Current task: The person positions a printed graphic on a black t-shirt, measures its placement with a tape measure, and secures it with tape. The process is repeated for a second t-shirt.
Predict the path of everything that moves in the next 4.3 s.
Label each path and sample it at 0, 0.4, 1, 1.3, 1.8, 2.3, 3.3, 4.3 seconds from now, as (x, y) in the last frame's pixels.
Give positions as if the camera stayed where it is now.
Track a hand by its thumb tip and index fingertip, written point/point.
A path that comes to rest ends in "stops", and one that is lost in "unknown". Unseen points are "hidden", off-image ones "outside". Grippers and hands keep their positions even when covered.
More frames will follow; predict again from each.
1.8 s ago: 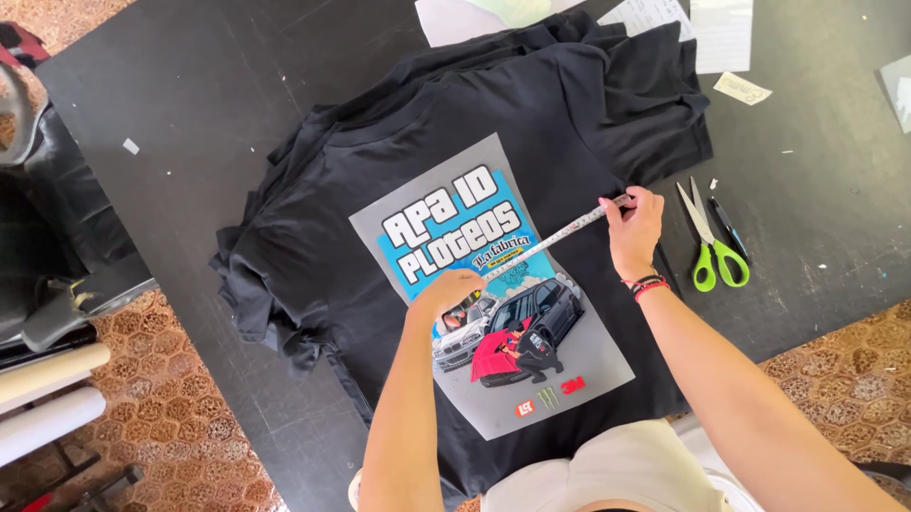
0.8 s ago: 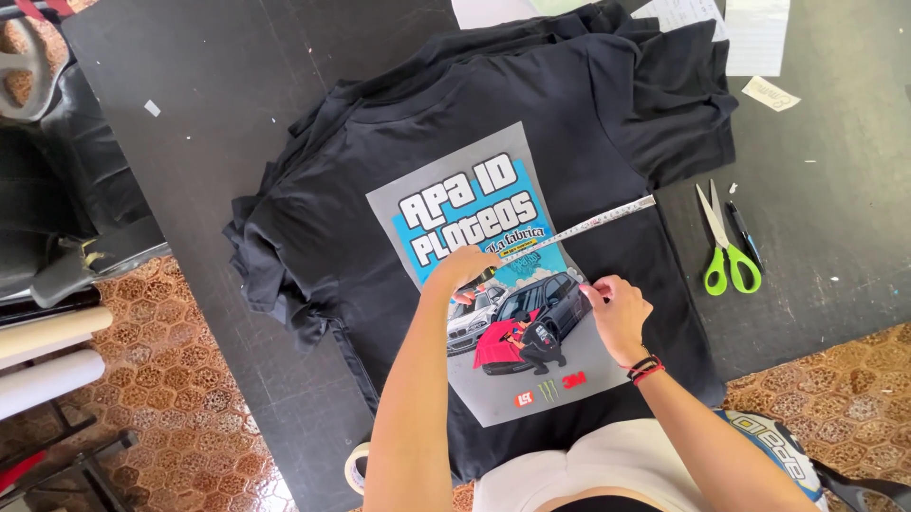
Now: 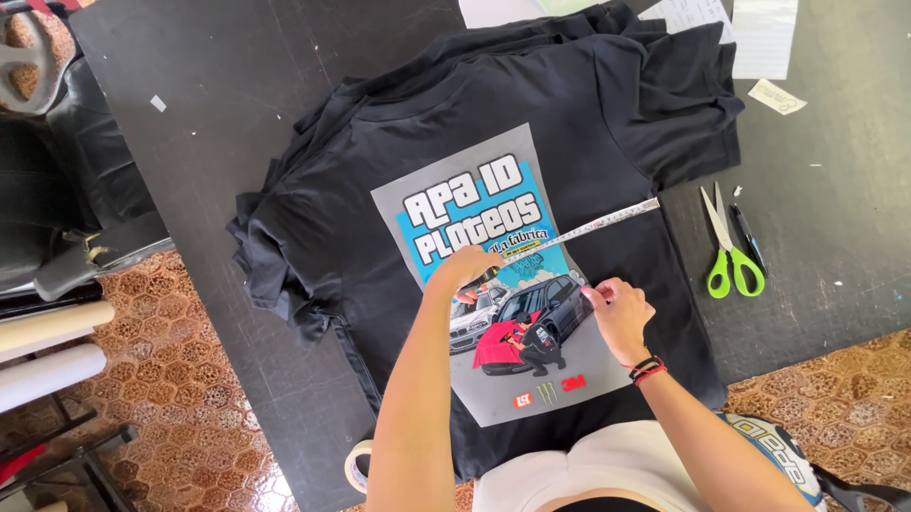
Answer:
yellow and black tape measure: (485, 273) (485, 274) (486, 273) (485, 273) (503, 340) (543, 303) (489, 265) (381, 458)
left hand: (501, 262)/(486, 265) (501, 264)/(486, 267) (502, 267)/(485, 268) (500, 266)/(482, 266) (511, 309)/(519, 309) (420, 360)/(417, 353) (395, 330)/(366, 314) (336, 443)/(366, 438)
right hand: (583, 291)/(597, 295) (584, 293)/(595, 299) (622, 233)/(637, 200) (621, 235)/(634, 200) (608, 273)/(610, 257) (522, 317)/(532, 295) (461, 269)/(495, 269) (492, 439)/(483, 413)

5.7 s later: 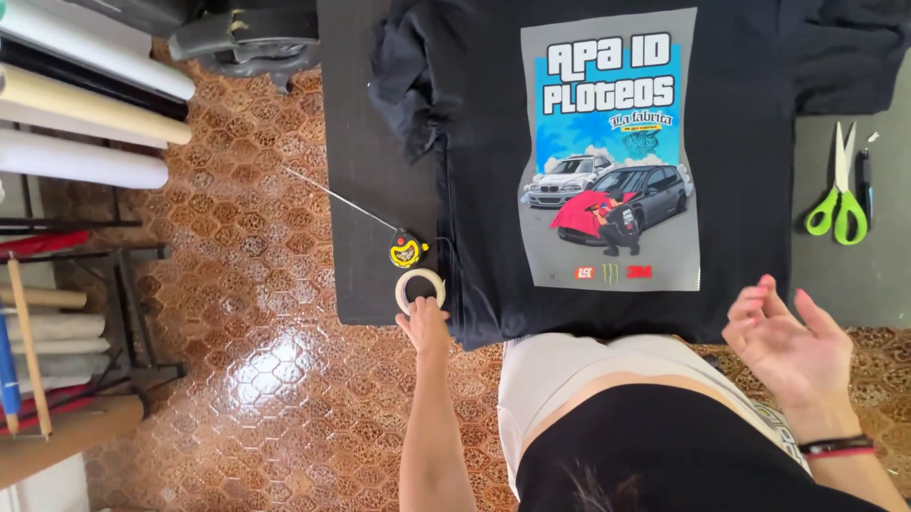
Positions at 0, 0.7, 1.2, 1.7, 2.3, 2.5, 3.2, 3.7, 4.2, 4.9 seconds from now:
roll of masking tape: (420, 292) (601, 306) (583, 289) (551, 265) (511, 278) (389, 300) stops
piece of masking tape: hidden hidden (725, 273) (674, 275) (611, 278) (680, 175) (714, 159) (694, 141) (678, 127) (593, 6)
piece of masking tape: hidden hidden (666, 285) hidden hidden hidden (669, 189) (626, 160) (595, 139) hidden
left hand: (445, 308)/(434, 307) (639, 330)/(613, 319) (635, 298)/(625, 286) (598, 295)/(599, 270) (514, 261)/(529, 262) (412, 286)/(390, 262) (675, 197)/(670, 191) (645, 199)/(644, 206) (590, 142)/(602, 141) (623, 123)/(604, 126)
right hand: (792, 292)/(771, 283) (636, 286)/(637, 290) (760, 254)/(763, 255) (639, 264)/(624, 249) (619, 247)/(606, 249) (686, 186)/(696, 164) (679, 198)/(730, 156) (664, 189)/(664, 193) (688, 110)/(684, 109) (598, 12)/outside

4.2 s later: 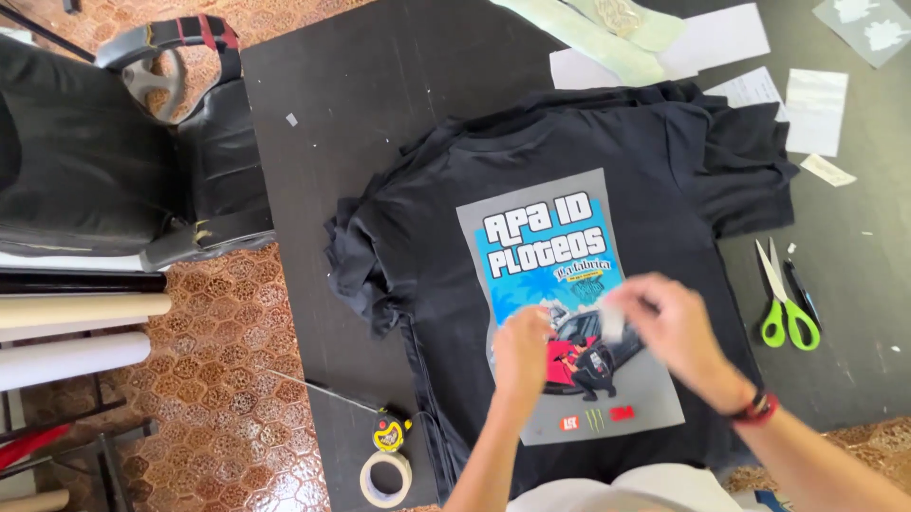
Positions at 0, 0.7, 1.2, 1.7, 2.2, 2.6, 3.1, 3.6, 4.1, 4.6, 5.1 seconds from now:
piece of masking tape: (612, 321) (513, 181) (515, 187) (519, 188) stops
piece of masking tape: (542, 320) hidden hidden hidden hidden hidden (535, 347) (612, 464) (621, 481) (663, 452) (648, 456)
left hand: (539, 325)/(550, 320) (570, 263)/(554, 267) (566, 256)/(553, 263) (523, 196)/(511, 211) (510, 188)/(505, 206) (516, 213)/(511, 211) (536, 355)/(534, 333) (618, 486)/(601, 440) (623, 506)/(615, 457) (544, 449)/(538, 420) (556, 461)/(555, 427)
right hand: (617, 297)/(614, 297) (520, 183)/(502, 158) (515, 191)/(509, 163) (526, 187)/(532, 155) (596, 220)/(594, 212) (537, 211)/(530, 182) (630, 369)/(621, 364) (626, 459)/(621, 444) (619, 450)/(610, 451) (668, 455)/(671, 439) (646, 455)/(647, 437)

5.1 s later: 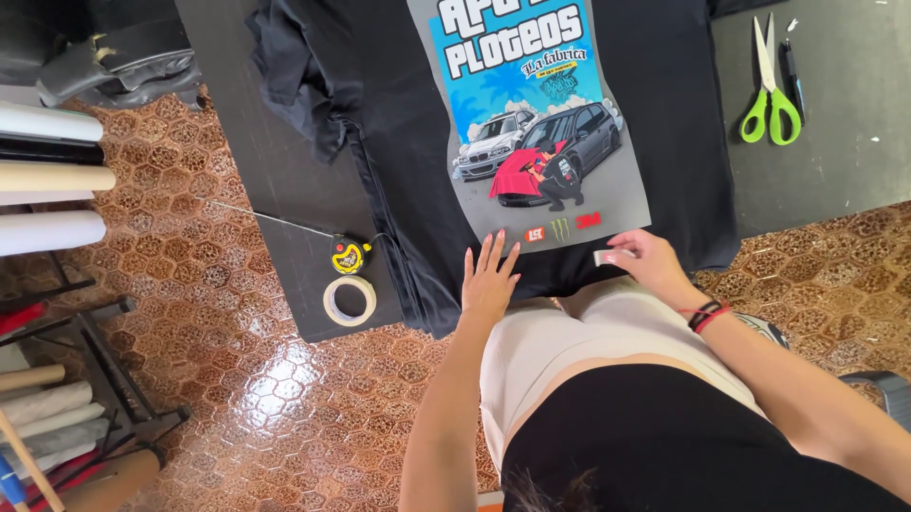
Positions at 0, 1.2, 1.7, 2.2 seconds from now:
piece of masking tape: (608, 257) (555, 248) (559, 249) (544, 239)
left hand: (519, 276)/(518, 246) (535, 285)/(539, 249) (545, 298)/(557, 262) (538, 283)/(537, 248)
right hand: (606, 257)/(609, 243) (561, 247)/(595, 225) (563, 244)/(597, 229) (554, 280)/(541, 247)

